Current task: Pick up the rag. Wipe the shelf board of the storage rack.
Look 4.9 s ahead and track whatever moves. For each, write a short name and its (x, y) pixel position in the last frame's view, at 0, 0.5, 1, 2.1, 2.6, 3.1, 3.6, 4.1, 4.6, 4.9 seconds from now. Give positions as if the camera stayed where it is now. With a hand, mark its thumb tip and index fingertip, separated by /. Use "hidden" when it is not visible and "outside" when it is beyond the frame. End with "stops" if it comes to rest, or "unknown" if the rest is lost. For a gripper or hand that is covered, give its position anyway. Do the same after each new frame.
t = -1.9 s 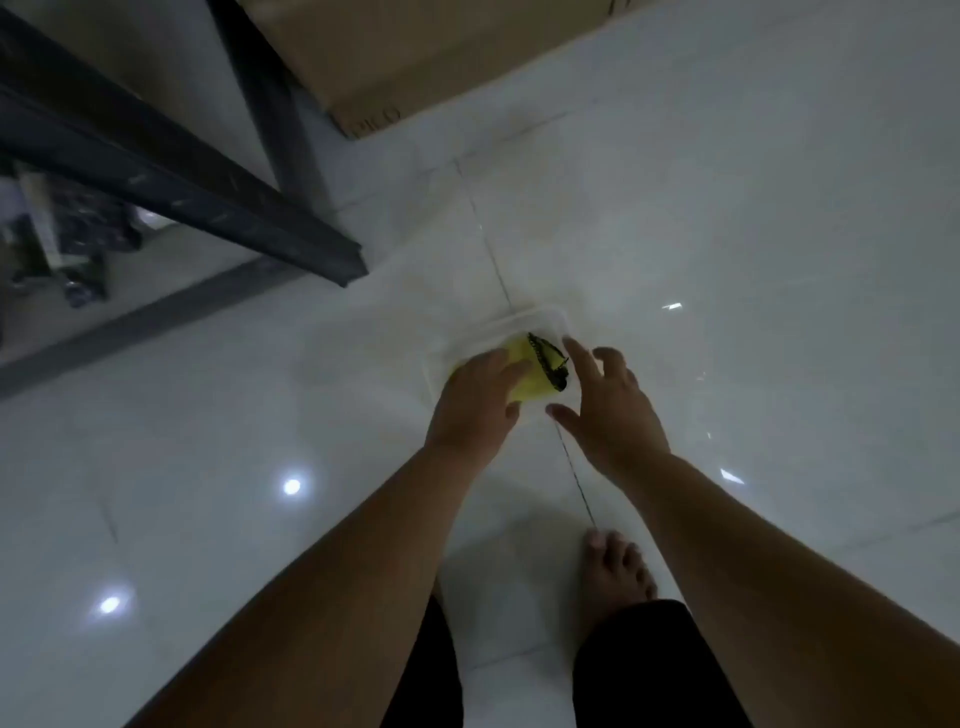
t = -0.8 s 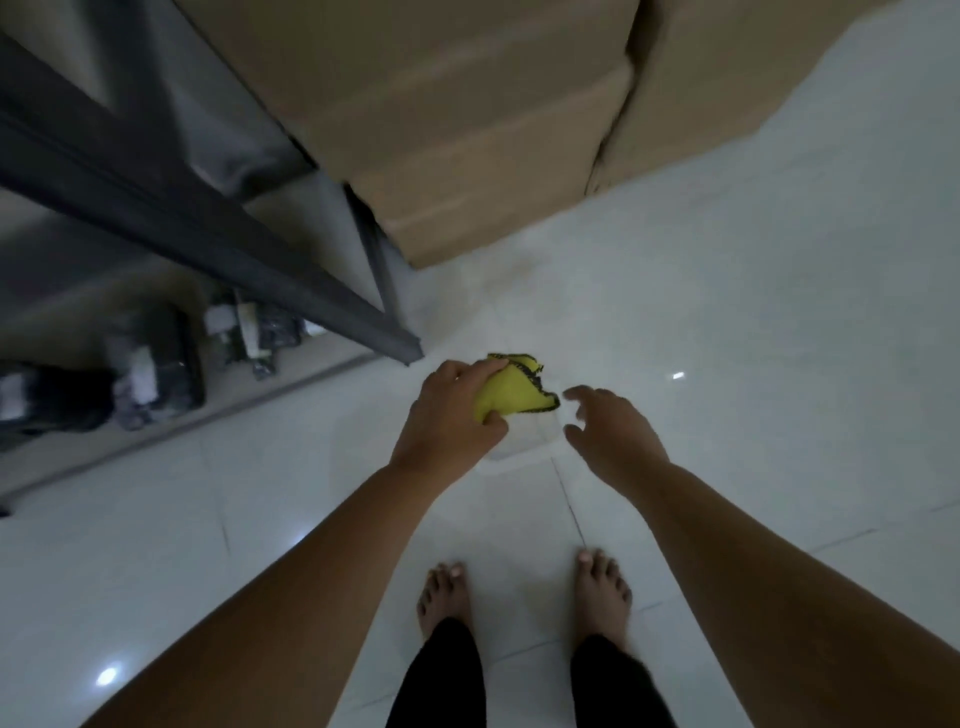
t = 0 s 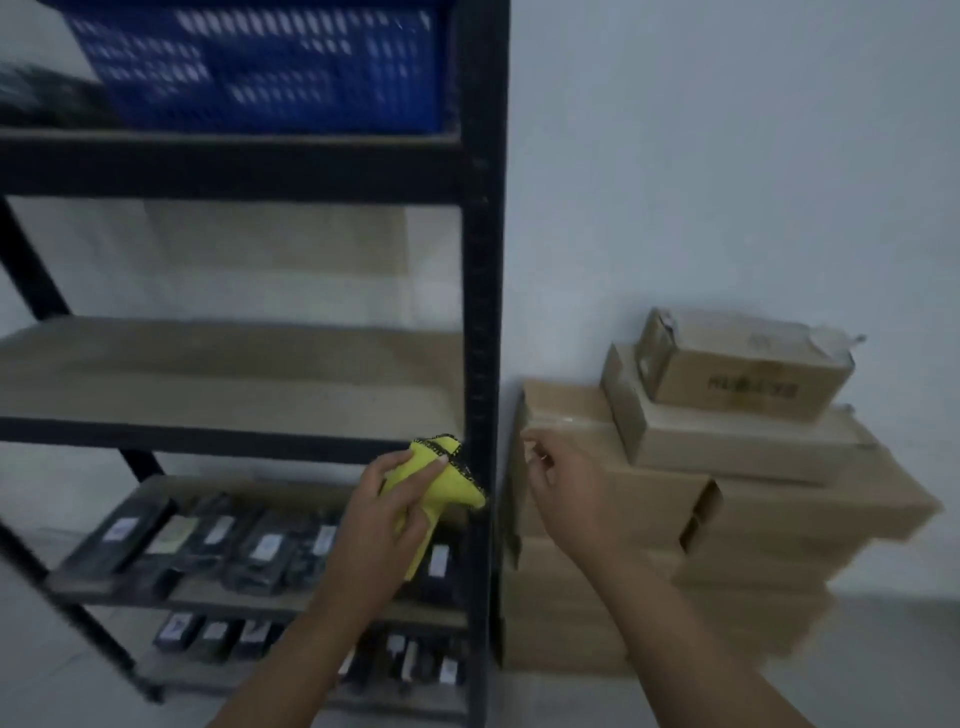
yellow rag with black trim: (432, 483) (386, 377) (455, 411) (436, 422) (442, 386) (461, 409) (451, 373) (487, 388) (434, 350) (424, 398)
left hand: (421, 505)/(448, 460) (388, 395)/(389, 345) (460, 430)/(475, 437) (446, 421)/(474, 408) (444, 383)/(464, 371) (479, 400)/(495, 394) (450, 371)/(470, 356) (487, 386)/(507, 369) (436, 353)/(448, 338) (430, 393)/(452, 372)
right hand: (531, 456)/(519, 434) (447, 344)/(481, 286) (449, 350)/(471, 292) (450, 349)/(474, 303) (460, 356)/(479, 317) (452, 349)/(493, 319) (466, 356)/(484, 319) (459, 347)/(497, 326) (444, 345)/(487, 318) (449, 345)/(478, 315)

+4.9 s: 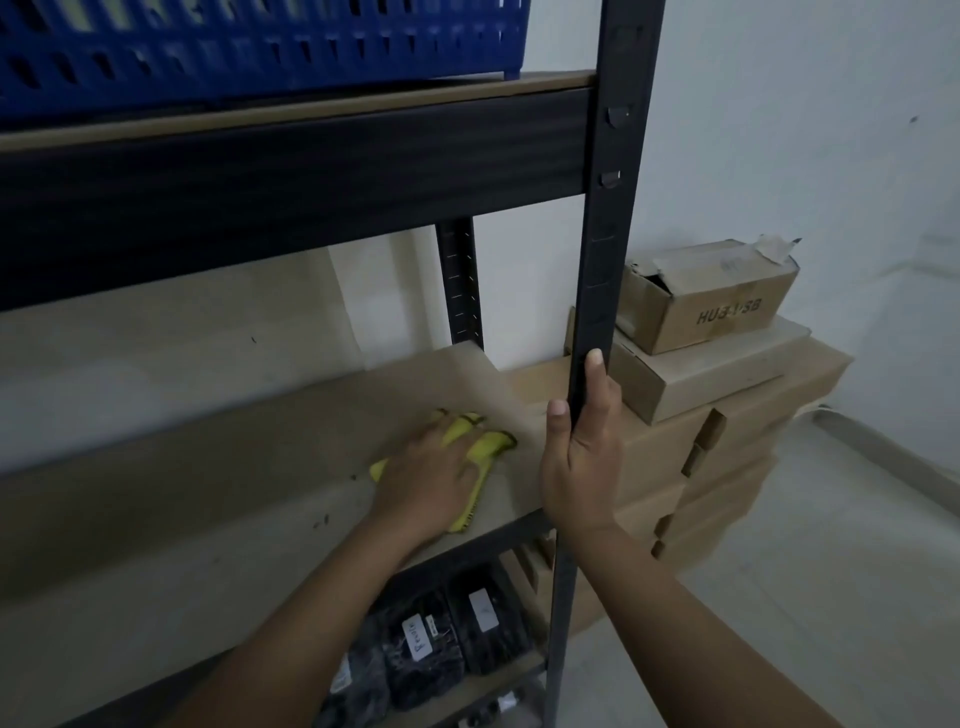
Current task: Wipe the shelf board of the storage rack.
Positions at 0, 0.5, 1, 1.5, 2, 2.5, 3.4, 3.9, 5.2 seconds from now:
yellow rag with black trim: (459, 459) (465, 358) (435, 393) (517, 445) (437, 514) (412, 514) (261, 569) (436, 430) (413, 393)
left hand: (472, 451)/(481, 412) (468, 358)/(469, 334) (445, 385)/(455, 363) (522, 460)/(543, 437) (440, 501)/(454, 441) (291, 546)/(306, 493) (204, 585)/(229, 533) (185, 573)/(207, 538) (178, 574)/(199, 520)
right hand: (559, 398)/(600, 346) (555, 395)/(590, 342) (558, 398)/(593, 344) (555, 400)/(594, 350) (472, 483)/(497, 432) (412, 523)/(395, 485) (255, 570)/(248, 539) (441, 440)/(434, 403) (408, 388)/(408, 380)

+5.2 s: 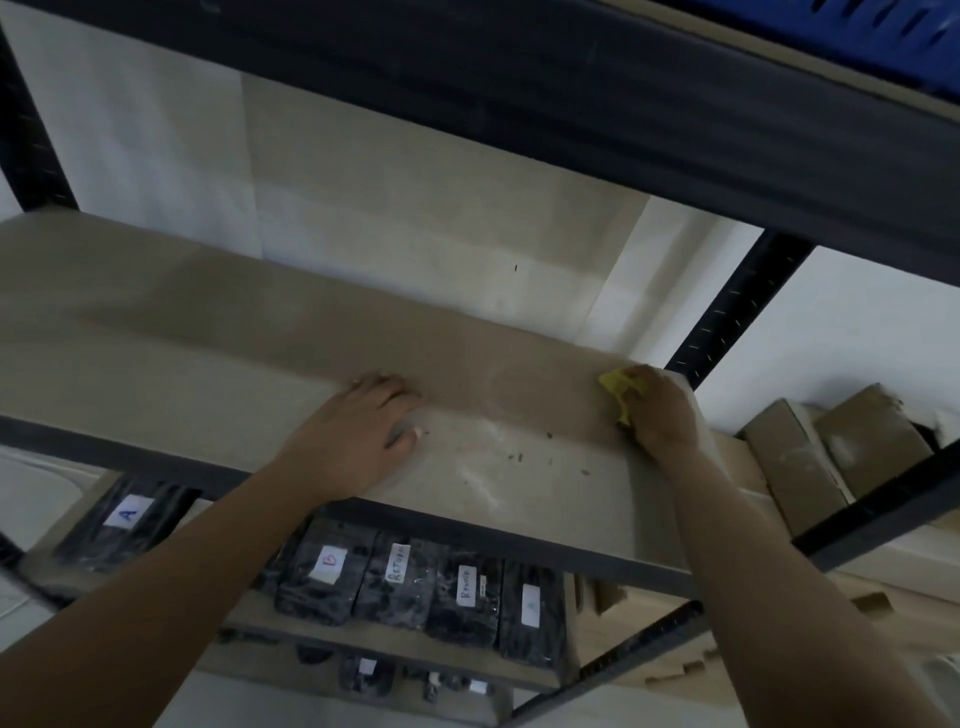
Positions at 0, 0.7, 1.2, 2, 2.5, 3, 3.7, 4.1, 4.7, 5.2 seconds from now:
yellow rag with black trim: (621, 393) (563, 392) (446, 375) (476, 427) (581, 440) (517, 386) (488, 550) (492, 457) (665, 472) (645, 442)
left hand: (418, 429)/(425, 392) (412, 428)/(421, 397) (398, 418)/(411, 410) (401, 421)/(411, 405) (400, 421)/(413, 405) (382, 422)/(395, 400) (381, 422)/(398, 397) (380, 422)/(396, 397) (381, 420)/(400, 395) (384, 418)/(400, 387)
right hand: (623, 387)/(620, 379) (558, 395)/(550, 375) (451, 373)/(435, 356) (475, 419)/(459, 395) (589, 442)/(582, 409) (504, 356)/(502, 344) (467, 525)/(439, 504) (486, 441)/(484, 421) (673, 462)/(681, 444) (627, 443)/(643, 421)

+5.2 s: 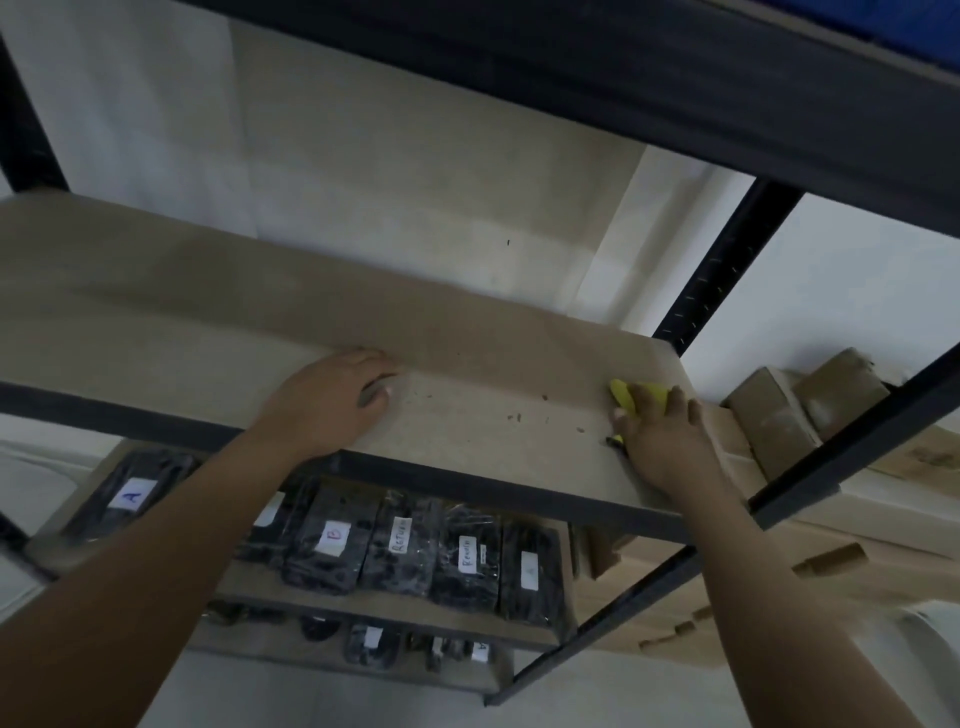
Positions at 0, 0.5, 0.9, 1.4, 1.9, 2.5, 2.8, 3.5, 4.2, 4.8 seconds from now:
yellow rag with black trim: (636, 404) (415, 324) (506, 339) (370, 358) (372, 287) (455, 303) (360, 323) (460, 382) (399, 376) (464, 331)
left hand: (388, 384)/(402, 356) (377, 382)/(390, 365) (294, 354)/(309, 343) (275, 363)/(301, 333) (272, 360)/(299, 331) (260, 352)/(287, 326) (273, 354)/(272, 311) (270, 355)/(275, 333) (267, 358)/(273, 338) (254, 364)/(277, 325)
right hand: (619, 404)/(633, 385) (415, 346)/(405, 313) (495, 350)/(500, 320) (376, 365)/(361, 339) (363, 298)/(362, 284) (438, 301)/(454, 301) (366, 328)/(348, 314) (458, 398)/(459, 367) (398, 385)/(402, 350) (461, 327)/(480, 308)

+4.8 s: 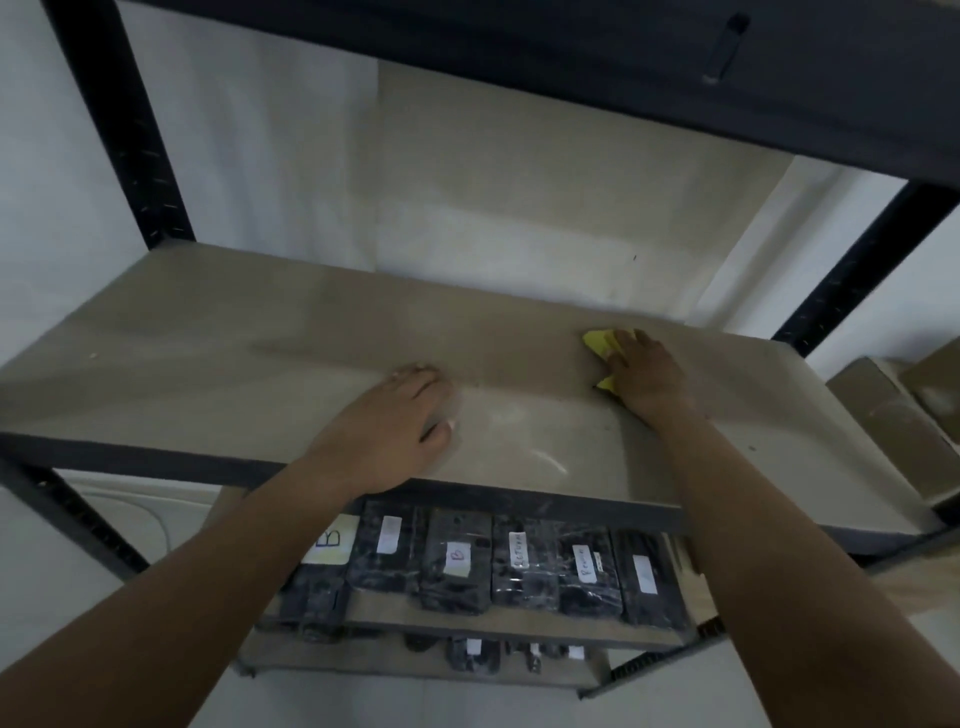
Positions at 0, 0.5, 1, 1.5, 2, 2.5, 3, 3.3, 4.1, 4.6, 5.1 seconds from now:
yellow rag with black trim: (606, 353) (526, 306) (569, 403) (522, 446) (620, 413) (569, 406) (459, 488) (494, 418) (547, 421) (542, 339) (428, 345)
left hand: (455, 414)/(457, 370) (459, 413)/(461, 372) (458, 412)/(458, 371) (454, 415)/(457, 372) (407, 461)/(404, 426) (400, 470)/(399, 426) (373, 466)/(376, 427) (374, 465)/(377, 429) (364, 403)/(368, 377) (350, 395)/(361, 345) (349, 397)/(362, 354)
right hand: (609, 350)/(617, 328) (531, 306)/(527, 285) (561, 389)/(541, 370) (518, 448)/(499, 425) (623, 413)/(627, 387) (563, 383)/(555, 362) (447, 480)/(447, 467) (489, 383)/(494, 369) (521, 437)/(554, 383) (507, 369)/(529, 316) (439, 358)/(422, 330)

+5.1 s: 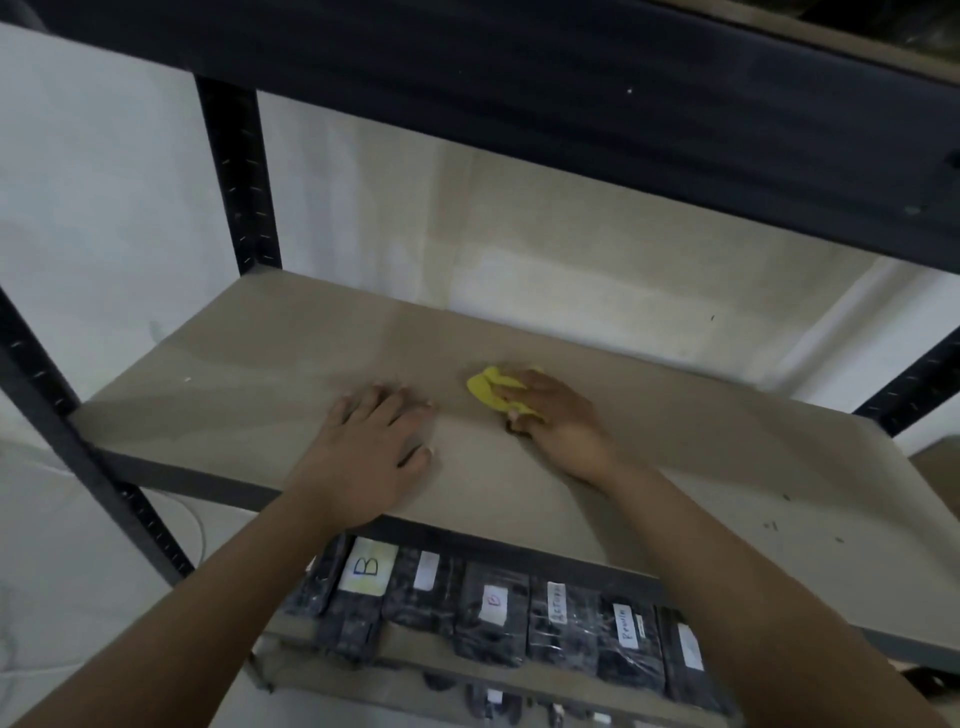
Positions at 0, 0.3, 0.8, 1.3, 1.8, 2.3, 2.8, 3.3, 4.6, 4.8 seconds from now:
yellow rag with black trim: (499, 393) (602, 361) (504, 416) (459, 355) (526, 347) (470, 417) (490, 446) (543, 472) (417, 519) (484, 405)
left hand: (427, 446)/(435, 398) (429, 445)/(435, 398) (427, 447)/(433, 403) (427, 448)/(429, 407) (379, 485)/(393, 452) (377, 487)/(387, 454) (376, 485)/(388, 459) (364, 505)/(379, 452) (353, 522)/(359, 399) (366, 512)/(362, 401)
right hand: (510, 407)/(494, 377) (604, 375)/(603, 345) (511, 440)/(494, 405) (458, 361)/(455, 346) (513, 354)/(528, 329) (475, 412)/(460, 409) (494, 453)/(485, 435) (547, 504)/(548, 473) (425, 506)/(393, 523) (481, 384)/(461, 381)

